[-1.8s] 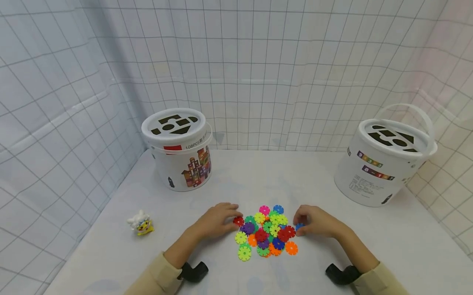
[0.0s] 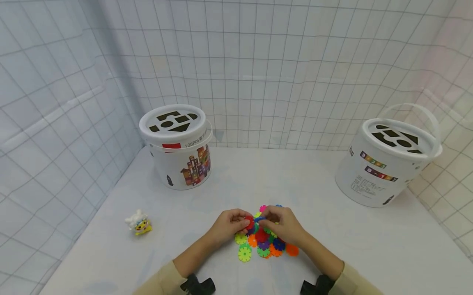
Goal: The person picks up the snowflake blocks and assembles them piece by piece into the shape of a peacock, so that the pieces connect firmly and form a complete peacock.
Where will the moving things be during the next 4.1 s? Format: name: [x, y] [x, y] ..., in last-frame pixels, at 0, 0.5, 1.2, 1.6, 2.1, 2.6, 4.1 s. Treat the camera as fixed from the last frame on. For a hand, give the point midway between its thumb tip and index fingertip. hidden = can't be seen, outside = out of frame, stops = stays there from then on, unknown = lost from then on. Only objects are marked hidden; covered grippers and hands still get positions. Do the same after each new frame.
blue snowflake block: [259, 220] [257, 226] [254, 213] [254, 211] [253, 211] [251, 209] [254, 219]
blue snowflake block: [278, 209] [278, 209] [278, 209] [279, 208] [280, 207] [271, 207] [257, 224]
right hand: [251, 223] [250, 228] [268, 206] [270, 207] [274, 207] [264, 208] [252, 225]

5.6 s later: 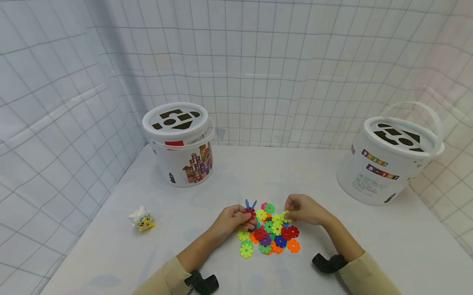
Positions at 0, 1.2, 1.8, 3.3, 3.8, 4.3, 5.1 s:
yellow snowflake block: [284, 215] [259, 219] [261, 213] [261, 209] [260, 211] [260, 211] [258, 207]
yellow snowflake block: [277, 219] [277, 219] [277, 219] [265, 214] [262, 219] [262, 221] [262, 213]
right hand: [277, 214] [253, 223] [263, 212] [258, 216] [256, 221] [256, 222] [257, 215]

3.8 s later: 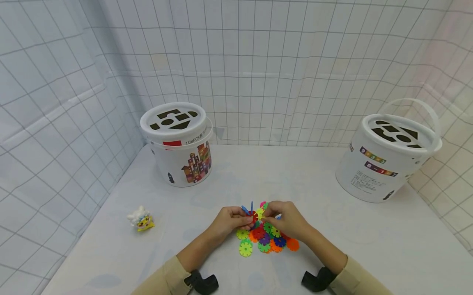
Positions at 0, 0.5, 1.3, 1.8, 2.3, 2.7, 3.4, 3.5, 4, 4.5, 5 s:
red snowflake block: [253, 216] [253, 217] [252, 213] [252, 211] [250, 209] [249, 208] [248, 207] stops
blue snowflake block: [245, 210] [246, 212] [244, 209] [242, 209] [241, 205] stops
blue snowflake block: [252, 206] [253, 208] [248, 203] [248, 202] [246, 200] [246, 199] [244, 198] stops
yellow snowflake block: [259, 210] [259, 210] [257, 206] [256, 203] [254, 201] [252, 199] [251, 198] stops
yellow snowflake block: [262, 218] [261, 220] [261, 212] [261, 209] [258, 208] [257, 206] [255, 203] stops
green snowflake block: [268, 207] [268, 207] [268, 207] [268, 207] [270, 206] [267, 208] [257, 211] [256, 211] [256, 212] [256, 209] [255, 208]
left hand: [245, 219] [245, 221] [246, 217] [245, 214] [243, 212] [241, 211] [240, 211] [240, 211] [241, 212] [241, 209] [241, 208]
right hand: [256, 220] [256, 221] [256, 214] [264, 205] [262, 207] [260, 211] [251, 214] [251, 215] [250, 216] [249, 211] [274, 219]

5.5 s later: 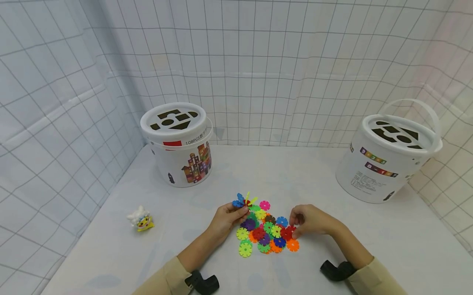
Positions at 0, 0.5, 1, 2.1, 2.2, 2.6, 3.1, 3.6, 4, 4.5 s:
red snowflake block: [292, 230] [290, 222] [275, 215] [264, 215] [264, 214] [264, 210] [263, 210] [262, 205] stops
yellow snowflake block: [276, 231] [276, 231] [276, 231] [276, 231] [276, 231] [276, 231] [277, 231] [274, 216] [272, 205] [270, 208]
right hand: [283, 230] [283, 221] [268, 215] [259, 215] [258, 213] [268, 218] [267, 230] [269, 214] [267, 205] [263, 206]

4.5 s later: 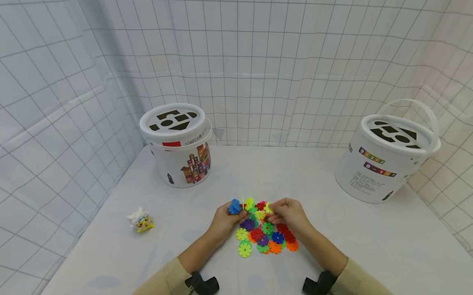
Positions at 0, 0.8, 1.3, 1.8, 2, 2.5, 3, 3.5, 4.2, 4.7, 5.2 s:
red snowflake block: [260, 206] [259, 211] [262, 208] [260, 207] [260, 207] [260, 208] [260, 208] [260, 210] [259, 213] [256, 216] [259, 212]
yellow snowflake block: [269, 208] [267, 215] [270, 210] [270, 209] [270, 209] [269, 211] [267, 211] [263, 213] hidden hidden [264, 217]
red snowflake block: [282, 229] [282, 229] [282, 229] [282, 229] [283, 228] [282, 221] [276, 206] [268, 207] [266, 211] [262, 215] [266, 212]
right hand: [262, 206] [261, 211] [264, 204] [273, 206] [274, 220] [275, 220] [270, 205] [262, 203] [260, 206] [256, 210] [259, 207]

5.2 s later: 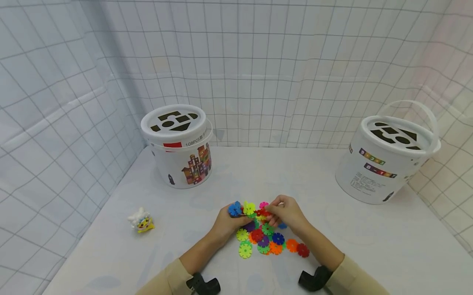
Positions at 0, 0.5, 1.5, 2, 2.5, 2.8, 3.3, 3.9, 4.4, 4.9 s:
blue snowflake block: [237, 206] [237, 201] [236, 196] [239, 197] [239, 198] [240, 199] [239, 201] [242, 202] [239, 204] [237, 204]
yellow snowflake block: [246, 206] [244, 199] [243, 194] [246, 196] [247, 195] [248, 198] [246, 199] [249, 201] [246, 201] [245, 201]
yellow snowflake block: [251, 207] [251, 202] [249, 197] [252, 200] [253, 200] [254, 203] [252, 204] [255, 206] [253, 205] [251, 204]
green snowflake block: [252, 215] [252, 209] [251, 205] [252, 208] [253, 208] [254, 211] stops
red snowflake block: [266, 212] [267, 204] [267, 201] [268, 205] [268, 206] [270, 208] [267, 211] [268, 209] [269, 208] hidden
blue snowflake block: [282, 225] [282, 225] [280, 213] [272, 195] [262, 195] [259, 197] [258, 200] [260, 202] [257, 199] [256, 198]
left hand: [241, 216] [240, 211] [240, 206] [241, 208] stops
right hand: [260, 208] [269, 208] [274, 210] [268, 194] [257, 193] [254, 195] [252, 199] [255, 200] [259, 194] [259, 205]

